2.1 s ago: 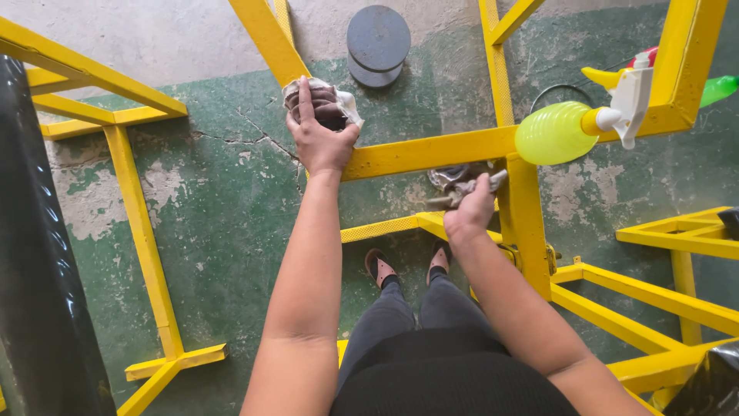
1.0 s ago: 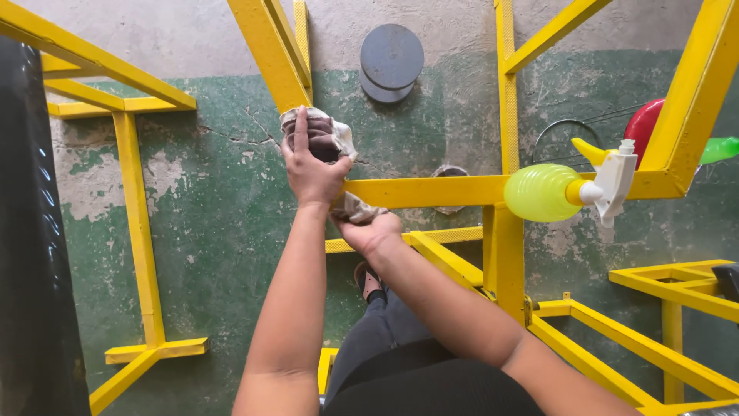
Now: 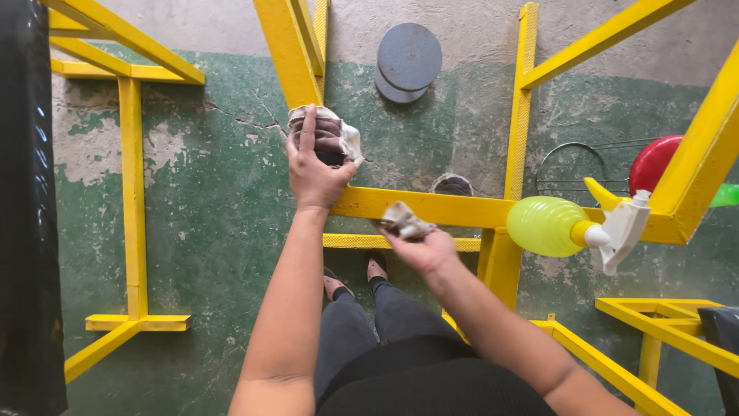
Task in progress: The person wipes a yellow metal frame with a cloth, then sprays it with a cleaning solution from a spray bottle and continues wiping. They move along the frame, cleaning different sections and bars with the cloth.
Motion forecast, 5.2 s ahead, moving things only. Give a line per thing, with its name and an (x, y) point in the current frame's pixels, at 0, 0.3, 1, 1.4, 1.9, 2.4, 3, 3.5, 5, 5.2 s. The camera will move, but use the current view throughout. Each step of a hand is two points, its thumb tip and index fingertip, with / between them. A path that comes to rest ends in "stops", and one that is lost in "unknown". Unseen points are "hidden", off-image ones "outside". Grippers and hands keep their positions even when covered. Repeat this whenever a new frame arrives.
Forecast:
white and dark brown cloth: (328, 136) (326, 131) (325, 139) (331, 136) (320, 133) (316, 97) (323, 101) (321, 106) (288, 68) (284, 67)
beige cloth: (405, 222) (349, 215) (465, 220) (383, 217) (359, 234) (358, 207) (369, 210) (368, 213) (363, 236) (355, 219)
left hand: (351, 163)/(308, 106) (352, 162)/(306, 104) (354, 162)/(304, 107) (358, 161)/(304, 108) (330, 153)/(301, 109) (325, 118)/(315, 73) (333, 124)/(318, 73) (333, 130)/(321, 74) (288, 89)/(298, 57) (285, 88)/(297, 56)
right hand: (421, 223)/(400, 207) (361, 203)/(341, 187) (493, 213)/(475, 193) (410, 213)/(399, 198) (379, 227)/(365, 211) (342, 223)/(354, 197) (344, 221)/(354, 199) (342, 222)/(354, 201) (335, 243)/(359, 224) (326, 226)/(350, 205)

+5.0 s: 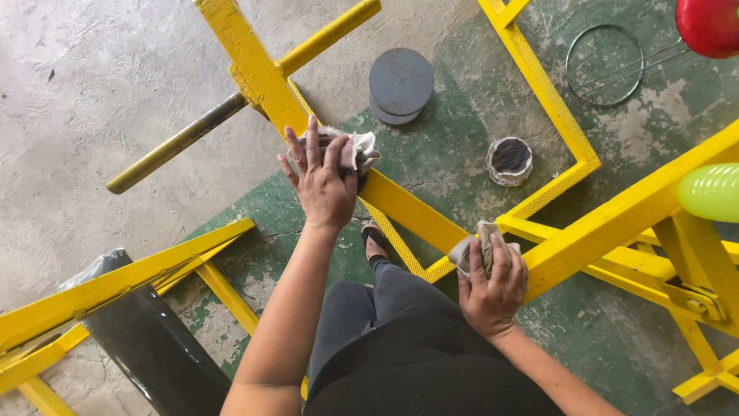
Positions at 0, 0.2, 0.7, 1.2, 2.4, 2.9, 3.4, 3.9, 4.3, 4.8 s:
white and dark brown cloth: (343, 151) (341, 152) (337, 152) (347, 151) (349, 162) (354, 162) stops
beige cloth: (483, 248) (466, 238) (404, 195) (396, 171) (370, 156) (423, 191) (443, 205) (367, 141) (414, 180) (465, 215)
left hand: (351, 167)/(346, 138) (349, 167)/(345, 139) (340, 167)/(340, 135) (364, 198)/(366, 141) (361, 183)/(363, 144) stops
right hand: (460, 269)/(474, 240) (444, 258)/(456, 228) (376, 211)/(386, 179) (357, 193)/(374, 168) (366, 157)/(370, 160) (427, 196)/(424, 203) (448, 210)/(451, 219) (368, 145)/(368, 158) (419, 186)/(416, 196) (468, 217)/(467, 231)

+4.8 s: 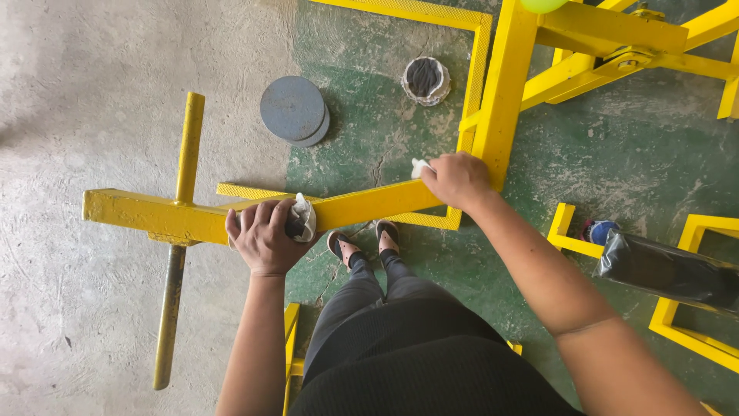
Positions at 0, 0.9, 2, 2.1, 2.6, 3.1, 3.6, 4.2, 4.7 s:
white and dark brown cloth: (298, 218) (300, 219) (299, 218) (299, 216) (301, 215) (305, 218) (307, 220) stops
beige cloth: (421, 169) (317, 194) (478, 163) (504, 166) (433, 210) (452, 206) (415, 214) (351, 236) (376, 227)
left hand: (324, 227)/(292, 201) (322, 223)/(293, 202) (322, 222)/(293, 201) (322, 224)/(293, 200) (320, 218)/(302, 200) (321, 217)/(306, 202) (321, 223)/(309, 200) (321, 227)/(313, 202) (325, 231)/(315, 203)
right hand: (424, 169)/(436, 178) (322, 198)/(334, 199) (459, 185)/(468, 165) (480, 183)/(500, 164) (461, 197)/(443, 204) (476, 192)/(465, 187) (451, 205)/(416, 189) (366, 225)/(341, 213) (390, 219)/(361, 214)

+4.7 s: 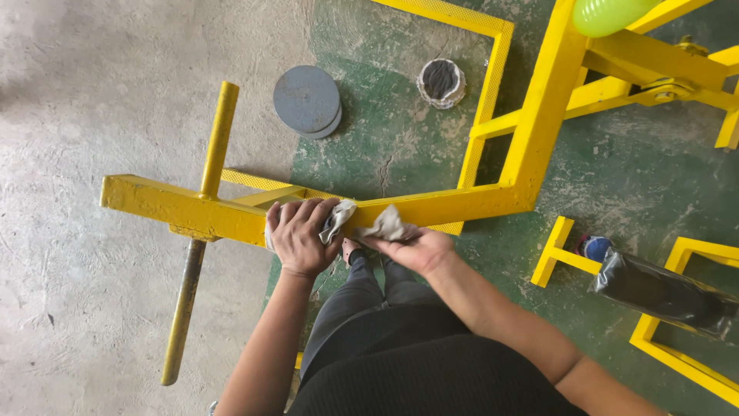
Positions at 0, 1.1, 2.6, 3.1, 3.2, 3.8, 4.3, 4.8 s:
white and dark brown cloth: (333, 221) (335, 219) (334, 217) (342, 220) (344, 219) (351, 217) stops
beige cloth: (389, 228) (462, 215) (469, 214) (420, 209) (405, 210) (364, 250) (450, 223) (402, 224)
left hand: (344, 230)/(337, 202) (343, 228)/(339, 199) (341, 222)/(339, 198) (350, 224)/(345, 200) (353, 224)/(346, 199) (360, 226)/(352, 198) (358, 223)/(352, 197) (360, 229)/(355, 200)
right hand: (404, 221)/(375, 213) (493, 211)/(466, 194) (497, 196)/(472, 182) (447, 190)/(418, 186) (429, 195)/(403, 193) (377, 204)/(351, 206) (476, 205)/(452, 196) (421, 197)/(393, 197)

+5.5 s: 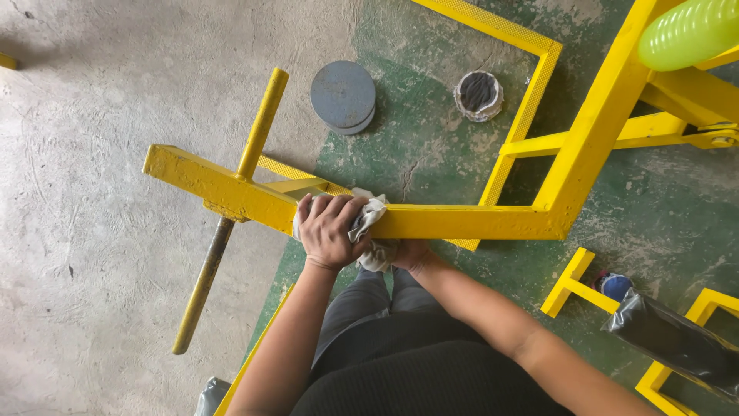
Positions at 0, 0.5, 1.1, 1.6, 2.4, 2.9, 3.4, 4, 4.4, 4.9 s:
white and dark brown cloth: (364, 216) (360, 214) (363, 209) (367, 206) (370, 195) (327, 216) (249, 239) (280, 240) (298, 241) (308, 241)
beige cloth: (376, 247) (432, 225) (491, 219) (512, 223) (618, 175) (410, 222) (388, 217) (382, 222) (361, 223) (338, 213)
left hand: (369, 232)/(365, 201) (367, 222)/(363, 195) (368, 216)/(369, 191) (371, 211)/(372, 188) (376, 199)/(374, 178) (336, 217)/(324, 201) (257, 243)/(234, 231) (290, 235)/(268, 232) (314, 244)/(284, 236) (315, 240)/(294, 236)
right hand: (398, 204)/(370, 204) (466, 202)/(433, 196) (534, 199)/(505, 185) (552, 201)/(529, 189) (629, 171)/(622, 152) (421, 239)/(409, 205) (412, 239)/(385, 211) (406, 233)/(370, 219) (387, 238)/(349, 221) (358, 238)/(326, 209)

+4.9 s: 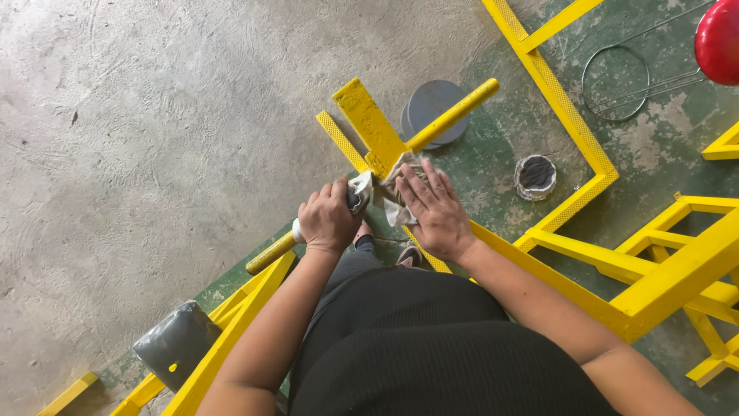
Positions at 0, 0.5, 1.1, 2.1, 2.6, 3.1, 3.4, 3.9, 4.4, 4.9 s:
white and dark brown cloth: (357, 194) (355, 199) (356, 197) (354, 196) (350, 195) (343, 183) (340, 173) (342, 162) stops
beige cloth: (405, 187) (386, 158) (365, 134) (344, 109) (365, 145) (396, 179) (417, 197) (484, 229) (510, 240) (472, 218)
left hand: (363, 197)/(347, 182) (361, 205)/(349, 184) (365, 207)/(349, 187) (365, 200)/(347, 188) (360, 196)/(342, 186) (354, 186)/(335, 176) (351, 178)/(332, 168) (357, 164)/(336, 159) stops
right hand: (406, 218)/(399, 177) (382, 190)/(376, 151) (365, 164)/(353, 122) (349, 136)/(334, 98) (379, 172)/(358, 140) (407, 206)/(390, 177) (429, 222)/(411, 194) (504, 250)/(490, 219) (537, 261)/(520, 232) (485, 239)/(476, 206)

